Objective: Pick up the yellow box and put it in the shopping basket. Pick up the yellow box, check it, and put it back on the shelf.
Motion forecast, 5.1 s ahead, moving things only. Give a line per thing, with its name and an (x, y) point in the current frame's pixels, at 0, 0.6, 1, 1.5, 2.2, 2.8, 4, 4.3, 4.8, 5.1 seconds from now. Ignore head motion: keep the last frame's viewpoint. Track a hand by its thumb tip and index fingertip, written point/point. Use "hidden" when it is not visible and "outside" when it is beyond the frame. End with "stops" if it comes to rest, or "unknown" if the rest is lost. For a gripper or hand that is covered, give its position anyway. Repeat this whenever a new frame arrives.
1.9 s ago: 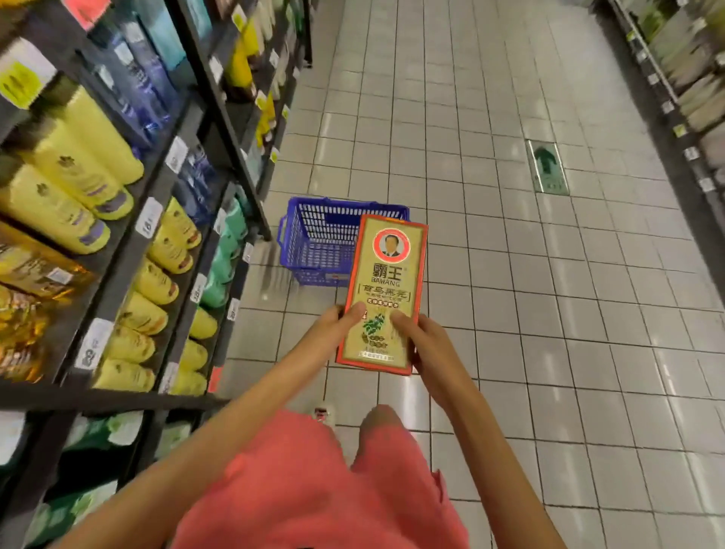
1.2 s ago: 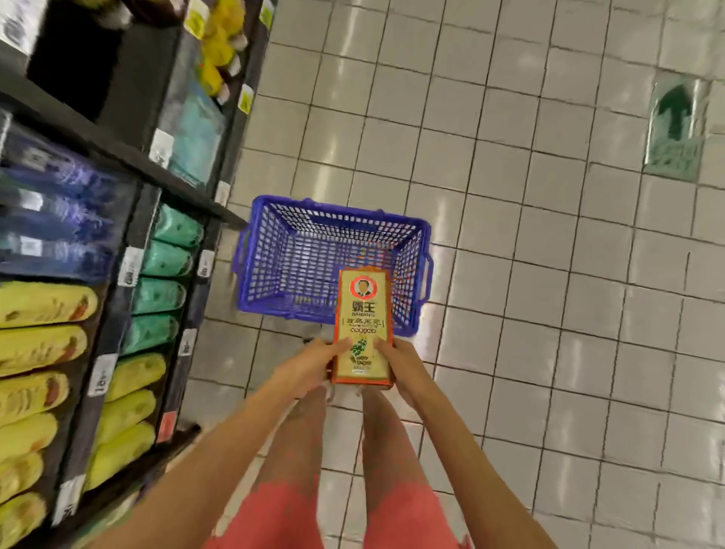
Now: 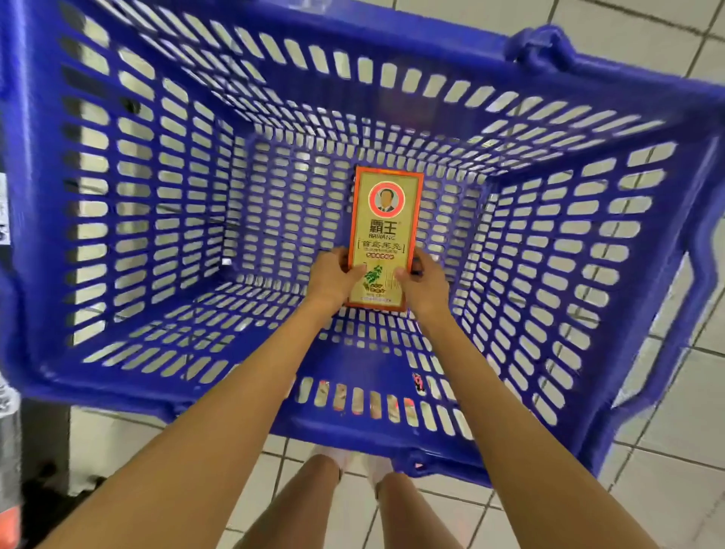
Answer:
left hand: (362, 267)/(355, 256) (132, 502)/(171, 525) unknown
right hand: (397, 270)/(403, 250) (539, 512)/(512, 457) unknown

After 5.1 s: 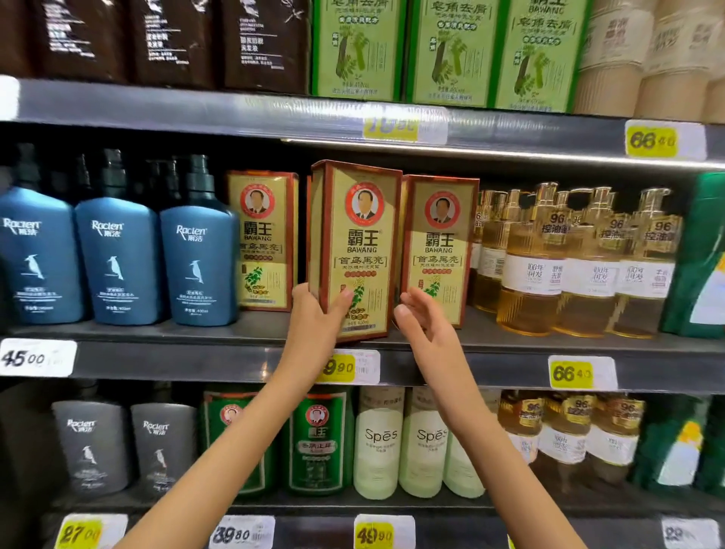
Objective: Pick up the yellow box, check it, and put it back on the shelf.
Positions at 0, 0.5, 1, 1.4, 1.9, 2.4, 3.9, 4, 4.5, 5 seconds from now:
yellow Bawang box with red edges: (358, 251) (375, 271) (358, 280) (374, 318) (393, 324) (409, 353) (387, 440) (393, 451) (394, 355) (338, 245)
left hand: (347, 286)/(329, 285) (350, 310)/(357, 292) (409, 360)/(338, 281) (350, 399)/(376, 352) (441, 455)/(321, 318) (383, 500)/(420, 426) (372, 478)/(379, 462) (377, 449)/(403, 465) (356, 390)/(369, 376) (340, 298)/(333, 265)
right hand: (394, 307)/(400, 283) (404, 290)/(376, 273) (421, 313)/(368, 302) (398, 304)/(367, 297) (381, 307)/(402, 288) (422, 346)/(393, 345) (402, 489)/(382, 460) (408, 452)/(380, 449) (419, 386)/(387, 366) (359, 263)/(352, 252)

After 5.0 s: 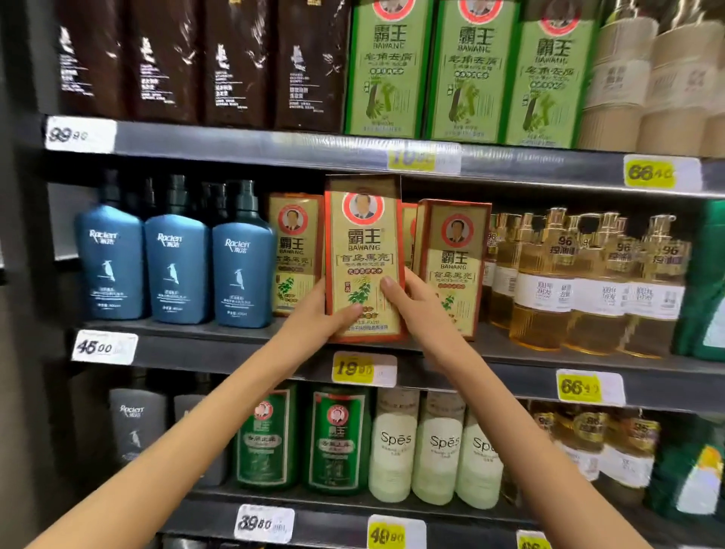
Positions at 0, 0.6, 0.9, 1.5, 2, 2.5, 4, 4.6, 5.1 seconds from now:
yellow Bawang box with red edges: (452, 268) (452, 268) (452, 268) (452, 268) (452, 268) (452, 268) (466, 462) (529, 545) outside
left hand: (363, 306)/(358, 277) (356, 317)/(346, 283) (358, 314)/(345, 285) (361, 312)/(344, 281) (353, 311)/(338, 283) (356, 310)/(343, 282) (452, 508)/(440, 470) outside/(464, 491) outside
right hand: (381, 275)/(374, 266) (372, 310)/(389, 283) (379, 316)/(393, 293) (380, 313)/(390, 306) (378, 313)/(388, 305) (379, 311)/(391, 299) (486, 489)/(466, 466) (553, 538)/(492, 495) outside/(484, 517)

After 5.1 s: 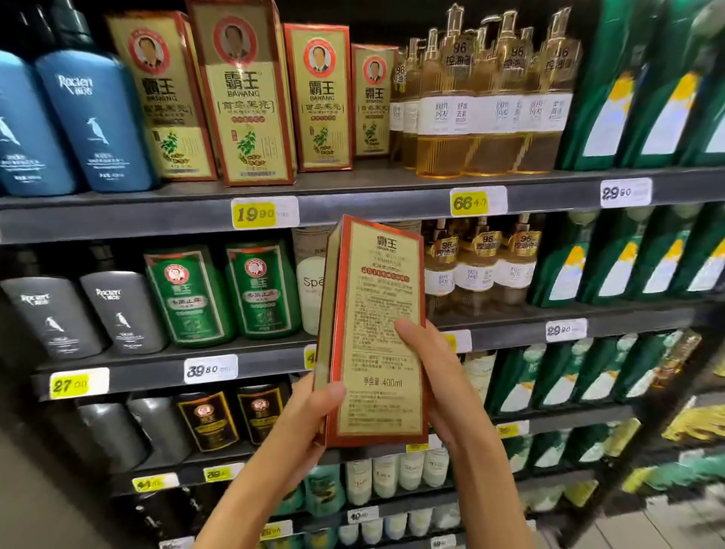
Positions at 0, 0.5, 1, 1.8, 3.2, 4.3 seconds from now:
yellow Bawang box with red edges: (376, 333) (362, 315) (350, 327) (319, 349) (365, 141) (338, 102)
left hand: (364, 393)/(379, 355) (412, 415)/(316, 322) (334, 403)/(358, 373) (328, 413)/(312, 364) (361, 183)/(357, 176) (237, 143)/(219, 116)
right hand: (394, 321)/(377, 307) (352, 323)/(390, 298) (363, 330)/(350, 323) (337, 396)/(339, 339) (386, 163)/(372, 186) (345, 148)/(361, 122)

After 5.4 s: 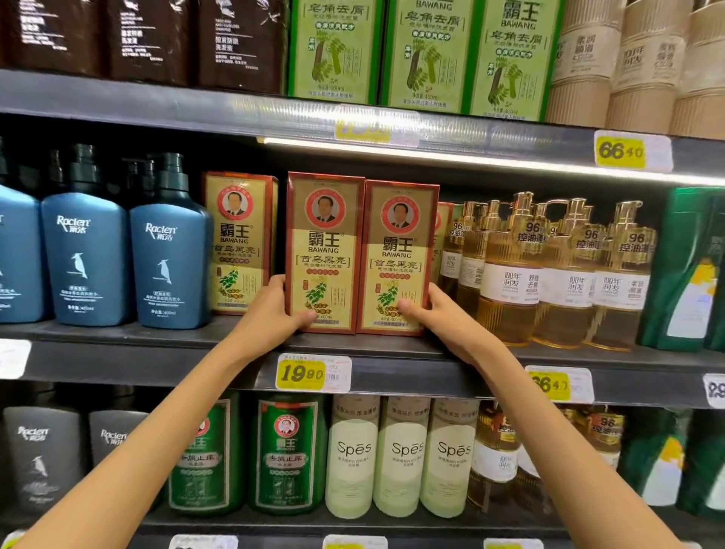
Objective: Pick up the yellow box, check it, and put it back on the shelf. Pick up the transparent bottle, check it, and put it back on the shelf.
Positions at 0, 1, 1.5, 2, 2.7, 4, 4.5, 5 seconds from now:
yellow Bawang box with red edges: (323, 254) (438, 365) stops
yellow Bawang box with red edges: (397, 257) (477, 352) stops
transparent amber pump bottle with white label: (512, 280) (512, 280) (516, 279) (572, 294) outside outside outside outside
left hand: (317, 311)/(300, 279) (509, 313)/(478, 276) (531, 312)/(512, 290) (592, 321)/(534, 304) outside outside outside outside
right hand: (395, 303)/(400, 284) (561, 308)/(550, 305) (568, 318)/(553, 320) (656, 338)/(636, 315) outside outside outside outside

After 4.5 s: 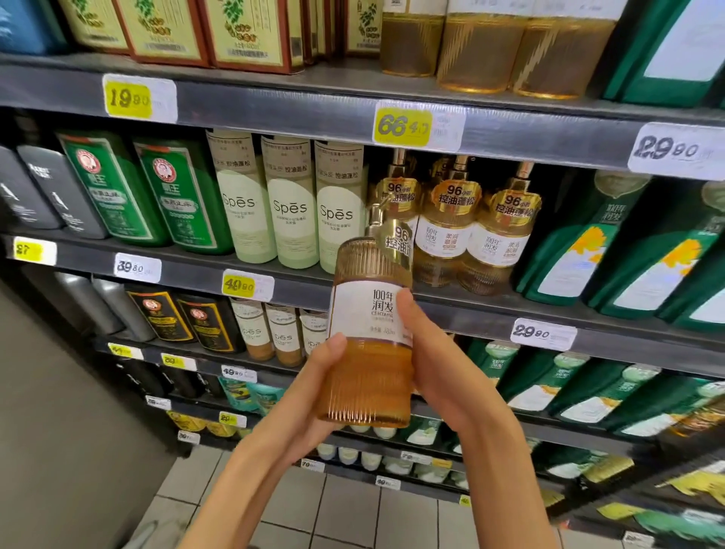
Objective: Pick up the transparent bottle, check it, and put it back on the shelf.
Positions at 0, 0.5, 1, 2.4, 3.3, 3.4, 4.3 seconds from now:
transparent amber pump bottle with white label: (370, 317) (352, 328) (360, 363) (377, 271) outside outside outside
left hand: (359, 347)/(385, 331) (352, 340)/(361, 326) (363, 381)/(359, 332) (391, 272)/(371, 229) outside outside (417, 37)/outside
right hand: (393, 298)/(351, 302) (356, 330)/(340, 311) (353, 397)/(357, 334) (367, 304)/(377, 249) outside outside (447, 34)/(442, 13)

